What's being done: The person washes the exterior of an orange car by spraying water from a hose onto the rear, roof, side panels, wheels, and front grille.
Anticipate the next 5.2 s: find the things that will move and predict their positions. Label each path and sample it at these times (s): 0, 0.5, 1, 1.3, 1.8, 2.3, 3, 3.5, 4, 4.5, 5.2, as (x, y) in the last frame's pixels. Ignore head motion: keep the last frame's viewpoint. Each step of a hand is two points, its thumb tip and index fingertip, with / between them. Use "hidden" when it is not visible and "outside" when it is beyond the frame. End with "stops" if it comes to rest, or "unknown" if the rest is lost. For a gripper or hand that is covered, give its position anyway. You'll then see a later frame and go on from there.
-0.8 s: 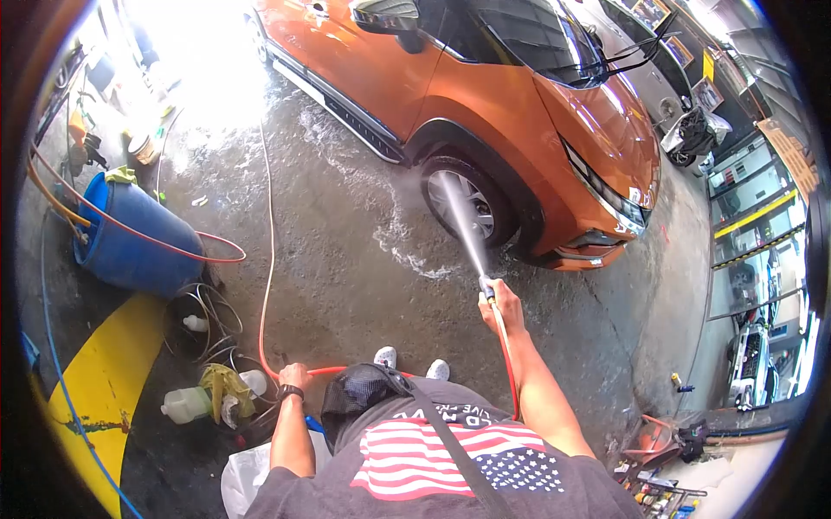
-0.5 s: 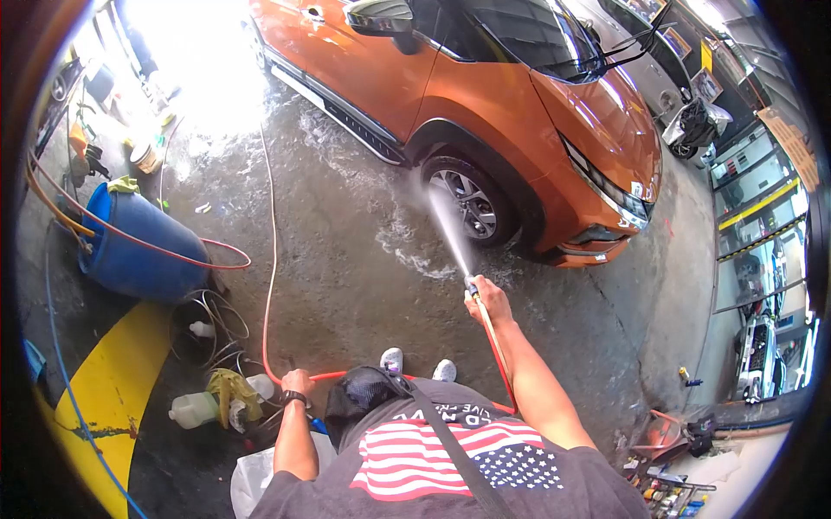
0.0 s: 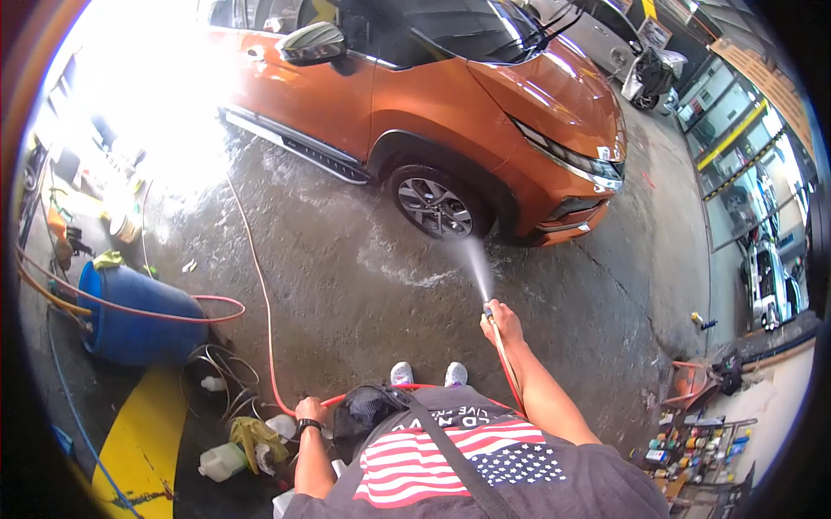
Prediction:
red hose with spray nozzle: (496, 332) (520, 334) (590, 352) (607, 348) (648, 291) (686, 296) (705, 243) (714, 205) (702, 223) (703, 213) (696, 207)
left hand: (322, 405)/(319, 405) (326, 395)/(320, 397) (335, 391)/(329, 391) (347, 411)/(338, 411) (463, 486)/(455, 494) (497, 385)/(483, 388) (567, 302)/(558, 305) (628, 334)/(623, 337) (662, 365)/(658, 370) (676, 334)/(669, 339) (688, 352)/(686, 358)
right hand: (485, 318)/(489, 308) (515, 317)/(519, 306) (592, 328)/(596, 320) (609, 327)/(608, 321) (657, 280)/(652, 275) (699, 277)/(697, 273) (710, 222)/(708, 219) (706, 196)/(704, 193) (704, 220)/(700, 218) (700, 206)/(696, 205) (695, 202)/(691, 199)

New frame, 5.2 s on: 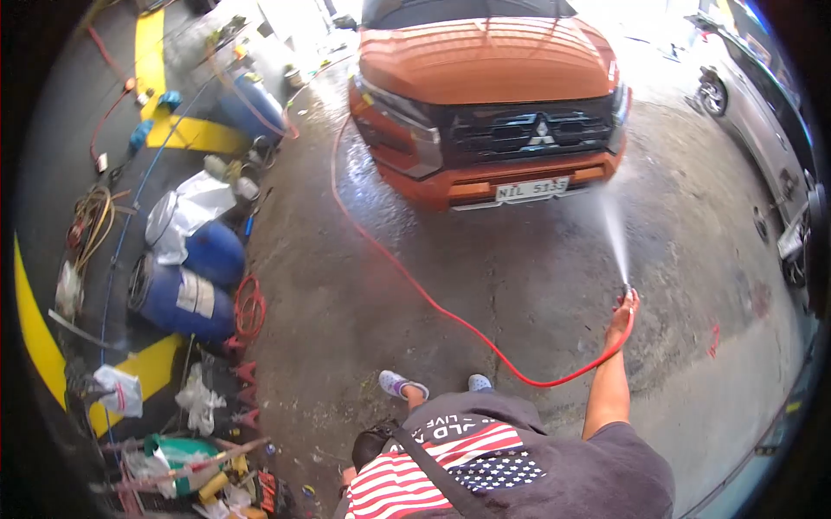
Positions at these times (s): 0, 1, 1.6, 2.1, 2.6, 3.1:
red hose with spray nozzle: (630, 317) (427, 272) (351, 259) (287, 176) (264, 126) (260, 102)
left hand: (359, 460)/(355, 461) (342, 461)/(348, 464) (287, 432)/(290, 437) (243, 358)/(248, 362) (237, 302)/(239, 307) (211, 209)/(213, 214)
right hand: (628, 296)/(628, 288) (413, 257)/(412, 245) (343, 244)/(347, 235) (283, 169)/(286, 163) (262, 118)/(266, 116) (261, 95)/(265, 94)

